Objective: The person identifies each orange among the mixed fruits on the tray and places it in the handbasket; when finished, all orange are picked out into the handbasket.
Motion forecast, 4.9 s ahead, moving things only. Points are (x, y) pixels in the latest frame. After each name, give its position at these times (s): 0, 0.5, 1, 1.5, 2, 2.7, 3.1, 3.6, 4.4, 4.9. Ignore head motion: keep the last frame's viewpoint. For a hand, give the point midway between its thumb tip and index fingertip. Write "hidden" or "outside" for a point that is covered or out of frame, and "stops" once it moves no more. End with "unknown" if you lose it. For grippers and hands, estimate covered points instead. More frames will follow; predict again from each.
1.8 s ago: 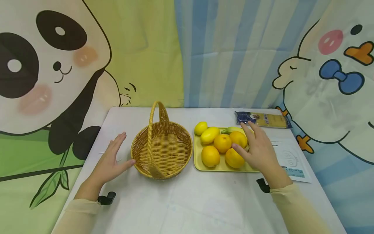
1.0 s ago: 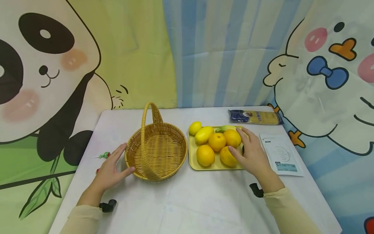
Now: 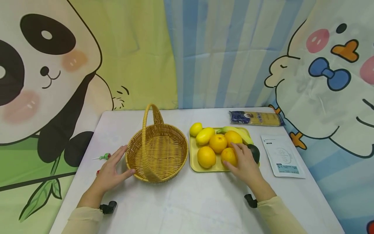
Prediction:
orange: (230, 157) (229, 157) (230, 157) (230, 159) (232, 158) (230, 150) (224, 146) (215, 141) (192, 136) (179, 134)
right hand: (226, 153) (226, 156) (226, 156) (227, 159) (229, 157) (226, 149) (221, 145) (211, 140) (188, 136) (175, 134)

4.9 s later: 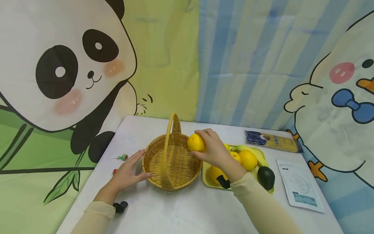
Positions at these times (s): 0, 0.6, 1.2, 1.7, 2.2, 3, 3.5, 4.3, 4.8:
orange: (196, 143) (181, 142) (167, 146) (160, 151) (158, 154) stops
right hand: (192, 143) (176, 142) (163, 147) (155, 152) (153, 156) (151, 159) (151, 156) (167, 143) (185, 133)

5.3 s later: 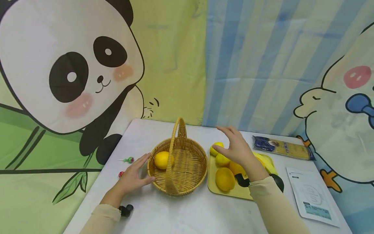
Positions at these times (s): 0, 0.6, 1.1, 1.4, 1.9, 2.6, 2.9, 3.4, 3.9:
right hand: (213, 138) (225, 152) (227, 163) (227, 170) (223, 175) (221, 177) stops

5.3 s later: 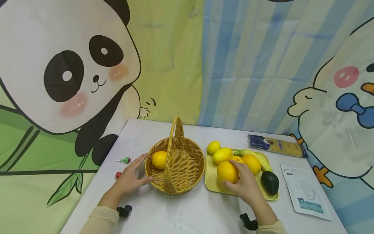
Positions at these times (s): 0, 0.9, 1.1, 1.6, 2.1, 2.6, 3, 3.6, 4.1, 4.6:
orange: (227, 173) (228, 165) (227, 163) (223, 156) (218, 151) (211, 147) (205, 145) (197, 142) (188, 142) (181, 143)
right hand: (225, 172) (226, 163) (225, 161) (221, 155) (216, 150) (208, 147) (202, 144) (194, 142) (186, 142) (178, 143)

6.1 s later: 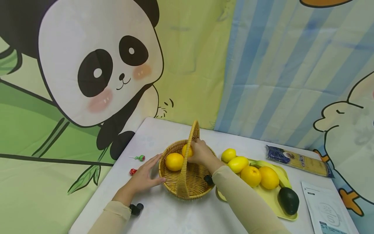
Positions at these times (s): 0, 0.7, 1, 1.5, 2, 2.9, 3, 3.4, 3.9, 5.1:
orange: (189, 151) (188, 153) (189, 153) (192, 154) (195, 155) stops
right hand: (187, 153) (187, 155) (185, 155) (186, 153) (194, 143) (221, 133) (224, 132) (239, 135) (251, 146) (251, 167)

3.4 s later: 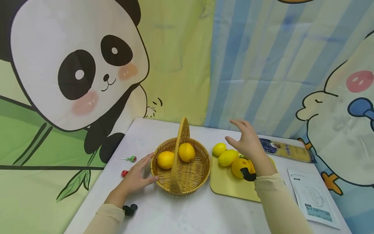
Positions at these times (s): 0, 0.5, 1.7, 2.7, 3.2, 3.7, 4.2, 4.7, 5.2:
orange: (241, 168) (241, 168) (241, 168) (239, 168) (239, 168) (238, 172) (238, 168) (236, 161) (232, 154)
right hand: (227, 130) (239, 139) (241, 159) (237, 166) (236, 168) (235, 170) (236, 166) (234, 160) (229, 152)

